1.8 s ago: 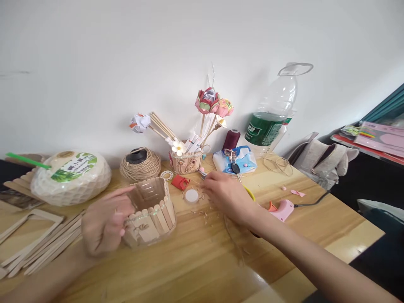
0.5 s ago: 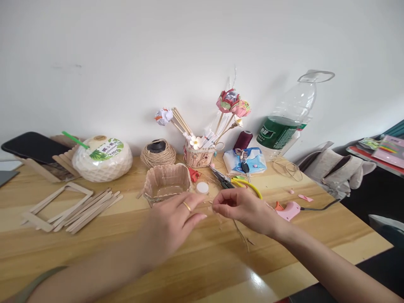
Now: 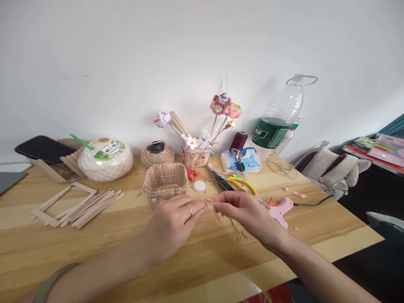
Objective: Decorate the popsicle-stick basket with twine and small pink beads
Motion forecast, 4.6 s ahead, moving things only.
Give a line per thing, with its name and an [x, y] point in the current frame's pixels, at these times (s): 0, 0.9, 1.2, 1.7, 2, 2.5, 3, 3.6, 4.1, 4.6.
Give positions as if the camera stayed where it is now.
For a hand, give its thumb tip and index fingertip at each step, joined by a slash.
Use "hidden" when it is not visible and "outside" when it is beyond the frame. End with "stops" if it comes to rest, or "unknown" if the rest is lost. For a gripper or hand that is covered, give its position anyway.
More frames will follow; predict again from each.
pink hot glue gun: [278, 210] [278, 210] [278, 210] [278, 210] [278, 210] [278, 210] [272, 215] [302, 213] [310, 212] [310, 212]
short twine piece: [209, 200] [210, 235] [198, 282] [190, 279] [187, 286] [190, 285] hidden hidden hidden hidden
left hand: [202, 208]/[209, 207] [207, 223]/[203, 242] [191, 240]/[191, 262] [185, 259]/[190, 266] [189, 256]/[181, 279] [196, 278]/[187, 285] [190, 263]/[190, 258] [195, 254]/[186, 258] [197, 258]/[184, 259] [193, 268]/[178, 265]
right hand: [213, 204]/[215, 213] [216, 236]/[215, 249] [204, 278]/[205, 291] [196, 279]/[197, 290] [193, 287]/[193, 291] [198, 283]/[197, 287] [286, 215]/[268, 205] [326, 222]/[302, 204] [253, 193]/[245, 191] [202, 189]/[201, 181]

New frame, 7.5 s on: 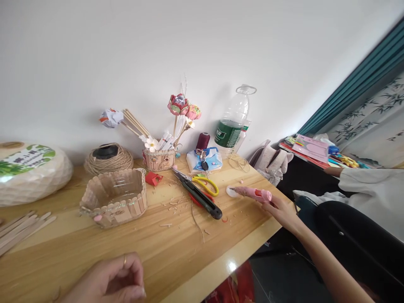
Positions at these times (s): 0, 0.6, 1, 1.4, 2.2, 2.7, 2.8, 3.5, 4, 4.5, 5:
pink hot glue gun: [256, 194] [230, 193] [240, 199] stops
black hair straightener: [201, 199] [201, 199] [194, 189] [197, 165] [203, 188] stops
red and yellow scissors: [199, 184] [199, 184] [199, 184] [199, 184] [206, 183] [159, 276] [152, 292] outside outside [162, 298] [166, 302]
left hand: [145, 289]/[136, 293] [142, 278]/[134, 284] [122, 293]/[123, 289] outside [98, 286]/[93, 285] outside outside/[107, 294] outside outside outside outside
right hand: [256, 199]/[251, 197] [236, 196]/[229, 192] [202, 193]/[198, 184] [204, 176]/[204, 170] [193, 187]/[200, 194] [120, 295]/[144, 264] outside/[134, 285] outside outside/[131, 302] outside/[143, 294] outside

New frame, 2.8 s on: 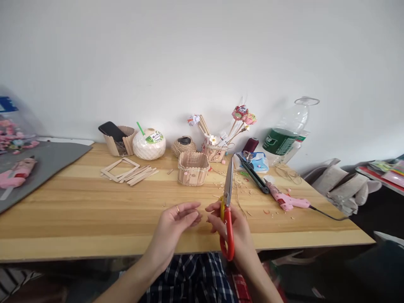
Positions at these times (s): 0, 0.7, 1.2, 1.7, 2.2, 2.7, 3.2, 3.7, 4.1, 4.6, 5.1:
red and yellow scissors: [227, 210] [227, 221] [228, 216] [229, 219] [234, 218] [242, 216] [236, 220] [234, 220] [236, 215] [226, 229] [226, 227]
short twine piece: hidden [207, 220] [206, 220] [203, 212] [209, 211] [217, 219] [212, 217] [212, 217] [209, 209] [209, 192] [209, 193]
left hand: [201, 213]/[199, 207] [206, 215]/[208, 217] [204, 216]/[203, 217] [203, 209]/[201, 210] [207, 209]/[207, 209] [211, 220]/[223, 223] [210, 214]/[210, 217] [210, 214]/[210, 218] [209, 206]/[208, 210] [209, 190]/[210, 195] [207, 191]/[209, 196]
right hand: [207, 213]/[212, 210] [204, 225]/[214, 216] [205, 224]/[212, 214] [214, 222]/[214, 219] [219, 220]/[217, 223] [217, 216]/[219, 218] [212, 217]/[218, 215] [211, 217]/[219, 216] [213, 216]/[218, 212] [220, 247]/[212, 234] [218, 242]/[214, 234]

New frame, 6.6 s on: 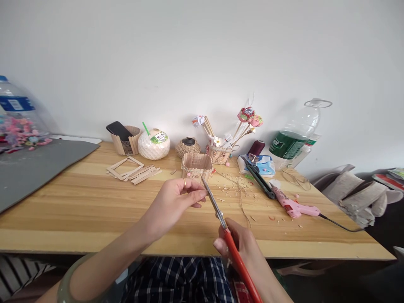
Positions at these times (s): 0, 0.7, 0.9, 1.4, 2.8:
red and yellow scissors: [225, 229] [226, 229] [226, 228] [225, 227] [245, 203]
left hand: [208, 191]/[208, 195] [209, 193]/[210, 196] [208, 193]/[210, 196] [205, 193]/[207, 196] [187, 192]/[187, 196]
right hand: [206, 236]/[225, 244] [213, 236]/[221, 242] [210, 235]/[223, 243] [208, 233]/[226, 243] [235, 204]/[241, 221]

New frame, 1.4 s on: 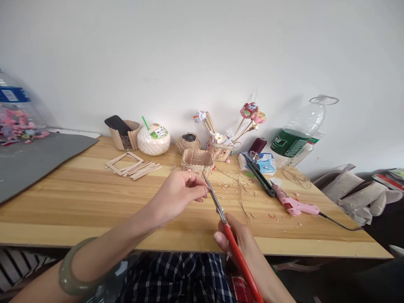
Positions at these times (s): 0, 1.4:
red and yellow scissors: [226, 225] [246, 201]
left hand: [207, 190]/[209, 193] [188, 189]/[188, 193]
right hand: [208, 230]/[226, 240] [236, 202]/[242, 219]

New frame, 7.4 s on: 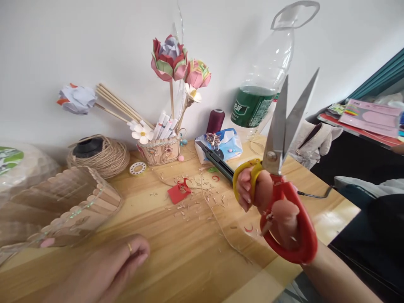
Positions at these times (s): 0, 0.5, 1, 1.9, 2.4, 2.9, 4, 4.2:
red and yellow scissors: [275, 177] [262, 183] [256, 185] [251, 189] [252, 188] [260, 185] [250, 228] [227, 267]
right hand: [274, 204]/[245, 186] [223, 192]/[233, 187] [238, 195]/[235, 194] [228, 200]/[231, 202] [229, 198]/[229, 197] [235, 195]/[236, 193] [257, 255]/[207, 225] outside/[179, 268]

